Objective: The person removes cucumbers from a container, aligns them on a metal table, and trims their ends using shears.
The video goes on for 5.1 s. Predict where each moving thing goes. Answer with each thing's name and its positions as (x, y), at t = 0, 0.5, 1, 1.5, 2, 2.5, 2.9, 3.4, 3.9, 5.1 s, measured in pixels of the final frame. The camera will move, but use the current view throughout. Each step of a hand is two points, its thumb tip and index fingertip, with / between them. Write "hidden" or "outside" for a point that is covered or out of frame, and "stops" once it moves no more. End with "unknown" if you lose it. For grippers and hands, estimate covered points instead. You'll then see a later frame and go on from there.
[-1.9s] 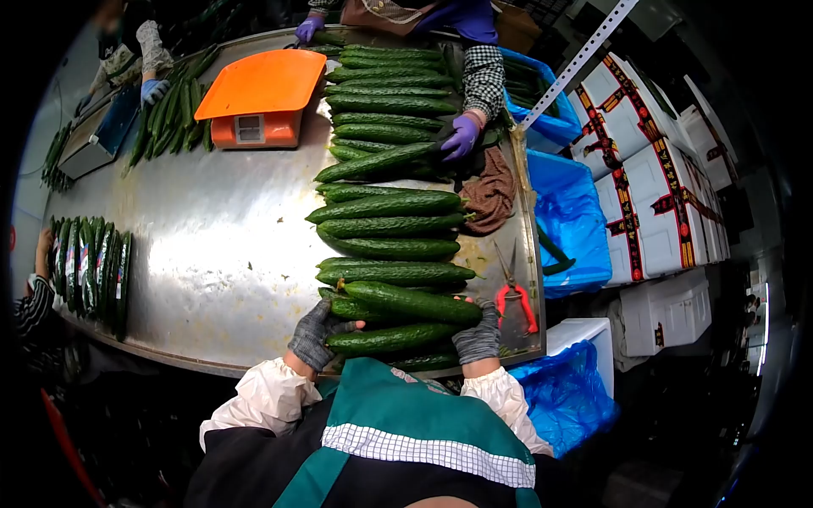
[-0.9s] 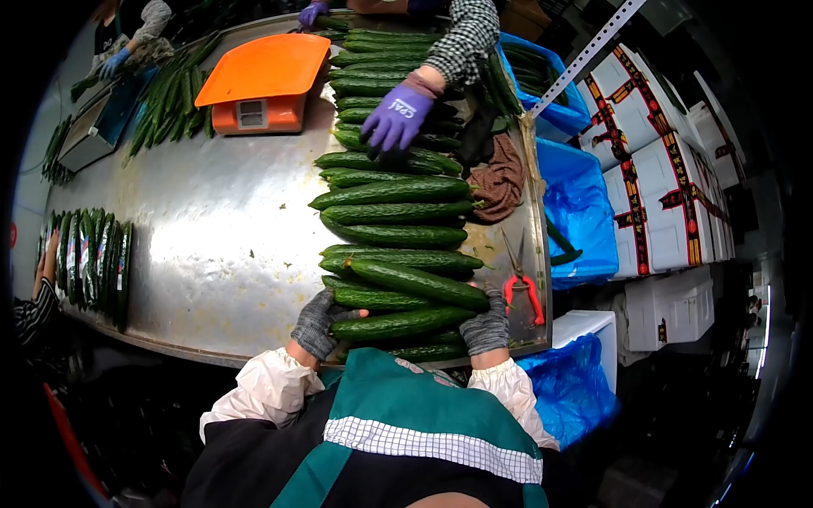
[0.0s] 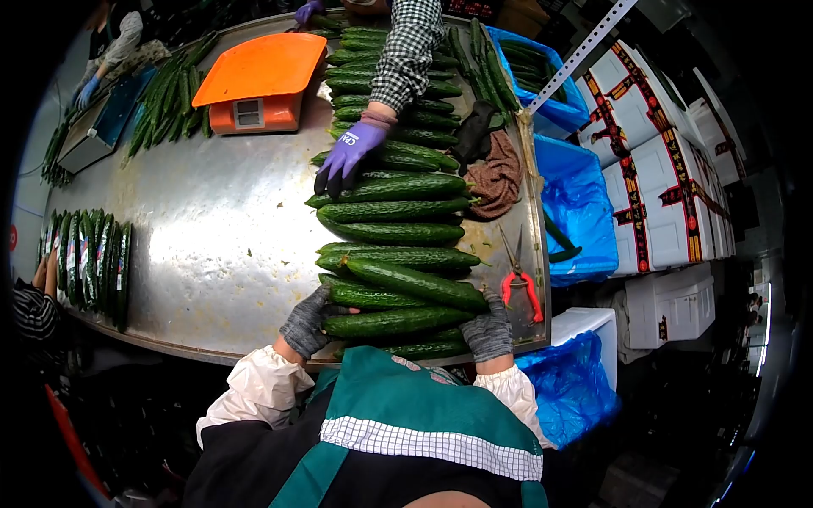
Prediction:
left hand: (323, 283)/(344, 288) (330, 306)/(340, 297) (342, 338)/(343, 305) (335, 312)/(330, 298) (335, 311)/(332, 302) (330, 309)/(331, 302) (327, 309)/(331, 301) (308, 286)/(301, 274) (323, 285)/(330, 281) (313, 272)/(317, 276)
right hand: (482, 295)/(478, 285) (492, 298)/(486, 293) (484, 313)/(484, 304) (487, 326)/(490, 300) (484, 330)/(493, 302) (497, 288)/(490, 288) (495, 279)/(484, 276) (499, 279)/(486, 277) (496, 280)/(485, 277) (507, 299)/(504, 290)

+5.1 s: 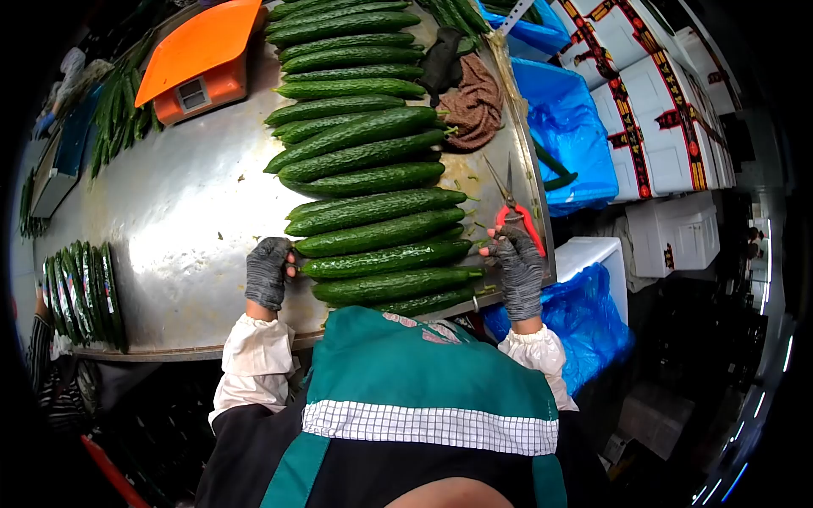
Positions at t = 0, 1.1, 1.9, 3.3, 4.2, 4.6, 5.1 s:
dark bumpy cucumber: hidden hidden hidden hidden (525, 322) (533, 317) (561, 322)
long cucumber with yellow tip: hidden hidden hidden (535, 326) (525, 320) (527, 315) (566, 322)
left hand: (285, 242)/(290, 245) (311, 298)/(312, 287) (285, 240)/(281, 244) (530, 321)/(526, 318) (519, 339)/(518, 332) (526, 338)/(526, 330) (574, 318)/(562, 320)
right hand: (502, 239)/(497, 229) (451, 292)/(457, 260) (510, 291)/(524, 269) (545, 337)/(543, 330) (526, 344)/(532, 326) (527, 341)/(537, 321) (563, 354)/(574, 334)

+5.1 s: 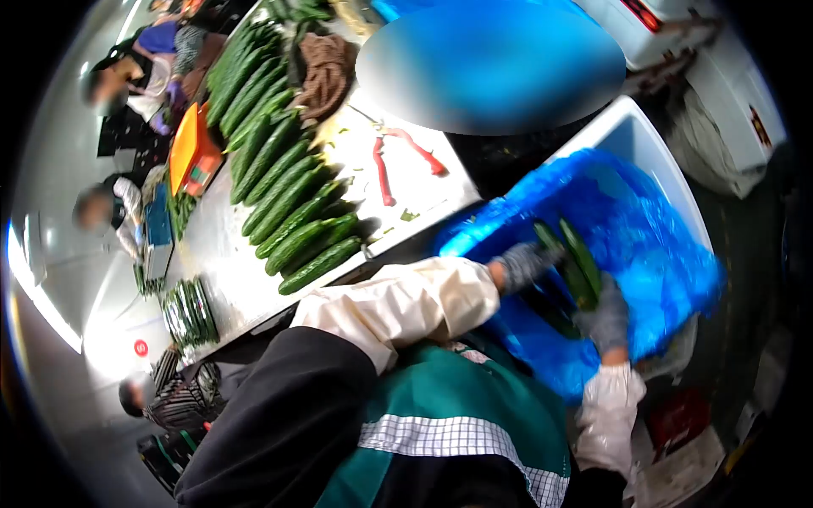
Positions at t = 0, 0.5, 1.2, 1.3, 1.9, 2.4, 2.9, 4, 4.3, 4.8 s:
dark bumpy cucumber: (561, 260) (630, 317) (270, 110) (269, 141) (285, 155) (279, 155) (269, 166) stops
long cucumber with yellow tip: (582, 259) (666, 315) (327, 180) (325, 190) (292, 208) (284, 213) (268, 210) (266, 182) (261, 191) (272, 181)
left hand: (566, 251)/(564, 257) (619, 351)/(643, 288) (261, 162)/(268, 128) (272, 165)/(280, 138) (277, 177)/(274, 141) (269, 152)/(264, 142) (254, 162)/(273, 153) (238, 224)/(236, 203) (227, 223)/(225, 213) (235, 220)/(239, 211)
right hand: (582, 313)/(601, 277) (603, 315)/(637, 291) (280, 204)/(285, 181) (284, 206)/(293, 188) (265, 222)/(281, 204) (264, 222)/(275, 211) (248, 228)/(257, 210) (253, 192)/(253, 196) (270, 202)/(262, 199) (372, 226)/(354, 217)

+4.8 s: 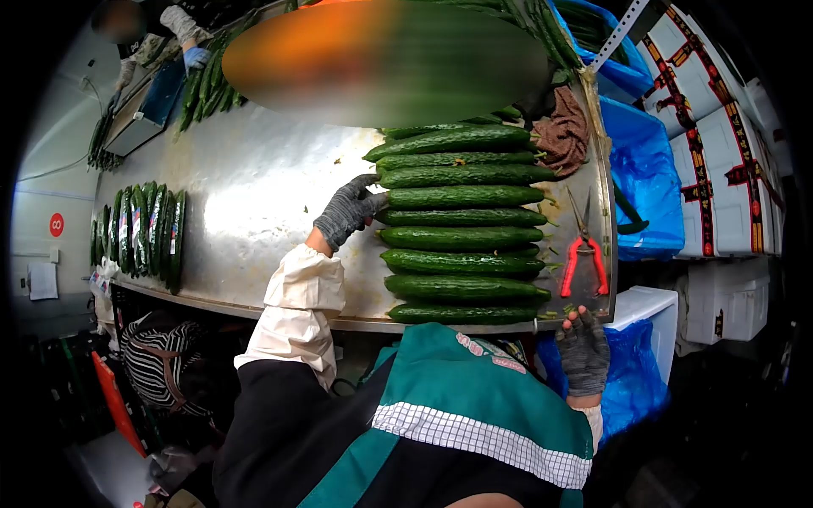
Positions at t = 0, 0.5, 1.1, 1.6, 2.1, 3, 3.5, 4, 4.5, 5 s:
thick curved cucumber: (560, 378) (560, 378) (560, 378) (567, 372) (573, 366) (606, 386) (636, 426) (665, 393) (682, 315) (667, 258)
slender ridged cucumber: (580, 378) (580, 378) (580, 378) (580, 378) (586, 367) (611, 370) (647, 404) (659, 382) (674, 338) (675, 279)
left hand: (384, 193)/(380, 179) (373, 179)/(370, 192) (563, 262)/(560, 265) (574, 366)/(572, 364) (589, 342)/(584, 333) (603, 338)/(598, 326) (604, 364)/(597, 352) (640, 402)/(660, 372) (661, 341)/(667, 324) (665, 300)/(671, 284)
right hand: (595, 324)/(584, 309) (602, 355)/(593, 343) (617, 402)/(612, 402) (557, 380)/(557, 374) (573, 375)/(575, 369) (597, 405)/(600, 392) (639, 434)/(640, 420) (656, 395)/(657, 380) (668, 358)/(674, 335) (663, 337)/(667, 325)

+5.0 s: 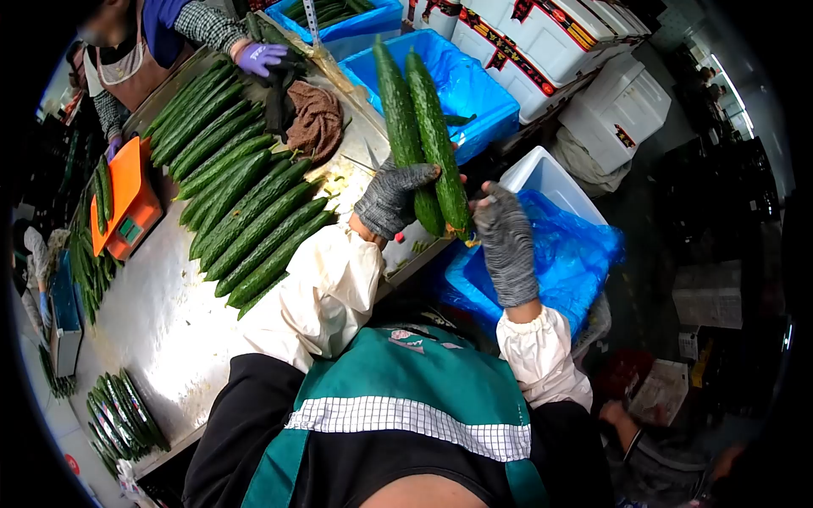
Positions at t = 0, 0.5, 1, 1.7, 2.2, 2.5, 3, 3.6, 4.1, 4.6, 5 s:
red-handled shears: (379, 173) (379, 173) (379, 173) (379, 173) (379, 173) (379, 173) (383, 179) (399, 191) (304, 133) (288, 143) (291, 145)
thick curved cucumber: (405, 136) (395, 130) (421, 153) (409, 156) (274, 105) (216, 117) (229, 157) (222, 150) stops
slender ridged cucumber: (438, 142) (430, 129) (452, 151) (439, 147) (311, 113) (222, 130) (235, 170) (229, 167) stops
left hand: (436, 170)/(453, 148) (428, 146)/(436, 125) (444, 154)/(456, 143) (438, 155)/(442, 142) (312, 134)/(309, 122) (200, 171)/(201, 131) (202, 194)/(212, 158) (202, 187)/(203, 161) stops
right hand: (472, 202)/(483, 185) (496, 237)/(486, 232) (510, 224)/(501, 229) (481, 226)/(474, 222) (653, 292)/(656, 284) (649, 319)/(654, 324) (397, 211)/(402, 181) (400, 223)/(407, 194) (304, 138)/(314, 143) (287, 144)/(292, 149) (288, 150)/(293, 151)

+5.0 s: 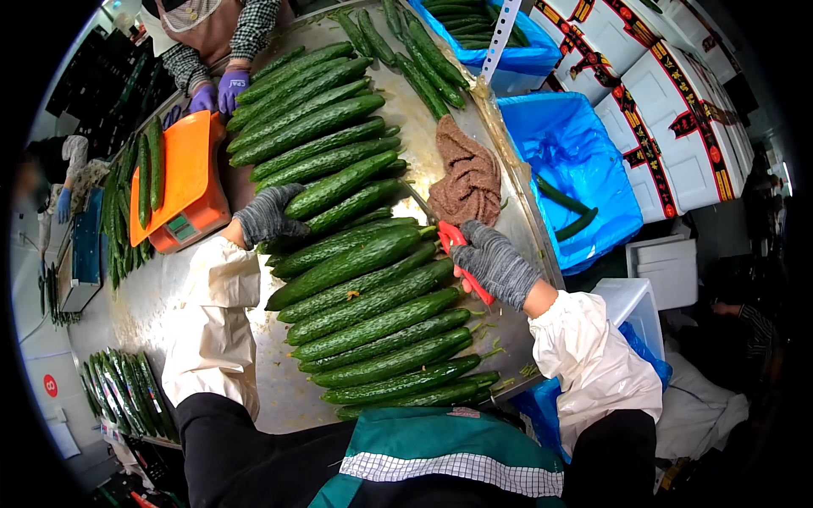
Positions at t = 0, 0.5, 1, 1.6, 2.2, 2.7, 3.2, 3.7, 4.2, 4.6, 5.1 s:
red-handled shears: (443, 227) (443, 208) (443, 202) (482, 312) (465, 300) (501, 308) (492, 288) (481, 292) stops
left hand: (306, 232)/(303, 188) (306, 234)/(303, 188) (306, 233)/(305, 188) (362, 261)/(354, 222) (373, 267)/(366, 238) (368, 275)/(367, 233) stops
right hand: (453, 252)/(453, 249) (456, 234)/(455, 232) (454, 227)/(453, 224) (493, 342)/(498, 335) (470, 333)/(475, 324) (510, 330)/(506, 329) (504, 302)/(507, 308) (495, 309)/(497, 309) (488, 307)/(491, 310) (485, 312)/(488, 312) (482, 301)/(485, 311)

